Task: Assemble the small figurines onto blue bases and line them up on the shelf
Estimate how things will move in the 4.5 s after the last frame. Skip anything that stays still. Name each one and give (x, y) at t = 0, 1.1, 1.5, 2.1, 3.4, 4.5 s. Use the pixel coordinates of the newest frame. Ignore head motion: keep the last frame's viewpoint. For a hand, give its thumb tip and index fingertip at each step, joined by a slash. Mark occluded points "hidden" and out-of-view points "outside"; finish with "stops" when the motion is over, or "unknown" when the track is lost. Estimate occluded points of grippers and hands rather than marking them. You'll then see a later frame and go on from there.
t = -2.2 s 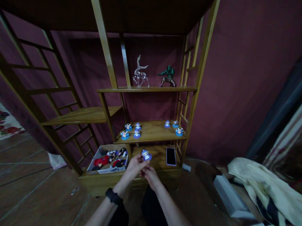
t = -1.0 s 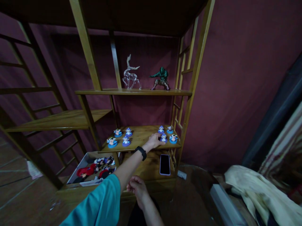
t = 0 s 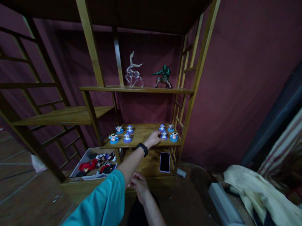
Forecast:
left hand: (165, 141)/(164, 137) (166, 142)/(165, 136) (170, 137)/(165, 125) (176, 142)/(175, 138) (169, 141)/(168, 130) (167, 142)/(163, 128)

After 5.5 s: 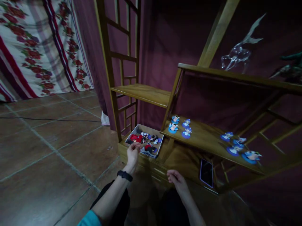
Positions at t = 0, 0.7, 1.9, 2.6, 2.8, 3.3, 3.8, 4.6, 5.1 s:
round blue base: hidden hidden hidden hidden hidden hidden (149, 149) (145, 140) (139, 137)
red and black figure: (150, 149) (150, 149) (145, 142) (140, 139) stops
left hand: (140, 146)/(139, 144) (133, 136)/(133, 133) (137, 134)/(137, 132) (136, 134)/(136, 132) (136, 134)/(136, 132) (134, 134)/(134, 132) (135, 134)/(135, 132) (144, 140)/(144, 138) (139, 137)/(138, 136)
right hand: (170, 175)/(168, 174) (150, 145)/(147, 144) (147, 146)/(148, 144) (152, 147)/(151, 145) (152, 150)/(151, 148) (150, 144)/(149, 142) (152, 150)/(150, 145) (147, 138)/(147, 137) (154, 143)/(155, 137)

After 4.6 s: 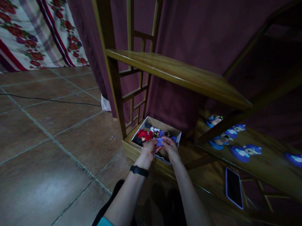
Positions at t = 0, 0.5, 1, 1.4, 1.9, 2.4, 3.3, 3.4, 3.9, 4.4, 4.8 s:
round blue base: (159, 142) (151, 137) (149, 136) (151, 136) (155, 138) (159, 138) stops
small purple-white figurine: hidden hidden hidden (166, 143) (164, 138) (165, 136) (165, 136) (165, 137) stops
left hand: (158, 142)/(158, 139) (151, 137)/(149, 136) (149, 137)/(148, 135) (150, 137)/(149, 135) (154, 139)/(154, 137) (157, 139)/(157, 138) (159, 138)/(158, 139) (159, 138)/(159, 138) stops
right hand: (162, 141)/(162, 138) (168, 144)/(170, 136) (166, 145)/(166, 142) (164, 145)/(165, 141) (165, 139)/(165, 136) (165, 139)/(166, 134) (164, 140)/(165, 135) stops

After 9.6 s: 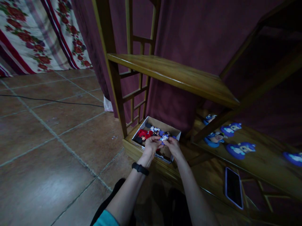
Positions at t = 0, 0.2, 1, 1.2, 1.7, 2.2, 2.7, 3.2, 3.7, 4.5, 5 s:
round blue base: (163, 140) (163, 140) (161, 138) (162, 139) (161, 138) (161, 137) (161, 136) (161, 136) (162, 136) (161, 144) (161, 154)
small purple-white figurine: (165, 137) (165, 137) (162, 135) (162, 135) (162, 135) (162, 139) (162, 139) (161, 133) (163, 132) (162, 140) (162, 150)
left hand: (163, 141)/(161, 139) (163, 141)/(161, 139) (162, 139)/(159, 136) (161, 140)/(158, 137) (160, 140)/(158, 136) (160, 139)/(159, 134) (161, 138)/(159, 133) (160, 138)/(159, 135) (164, 140)/(160, 135) (165, 151)/(162, 145) (165, 162)/(164, 156)
right hand: (163, 141)/(162, 138) (163, 141)/(162, 139) (165, 139)/(165, 139) (164, 140)/(165, 139) (163, 140)/(163, 135) (162, 141)/(163, 136) (163, 140)/(163, 136) (163, 139)/(163, 133) (165, 139)/(163, 134) (163, 148)/(163, 143) (164, 160)/(163, 152)

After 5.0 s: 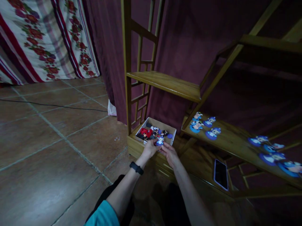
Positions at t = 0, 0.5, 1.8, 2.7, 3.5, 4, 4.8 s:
right hand: (162, 146)/(161, 142) (161, 145)/(161, 142) (161, 142)/(161, 139) stops

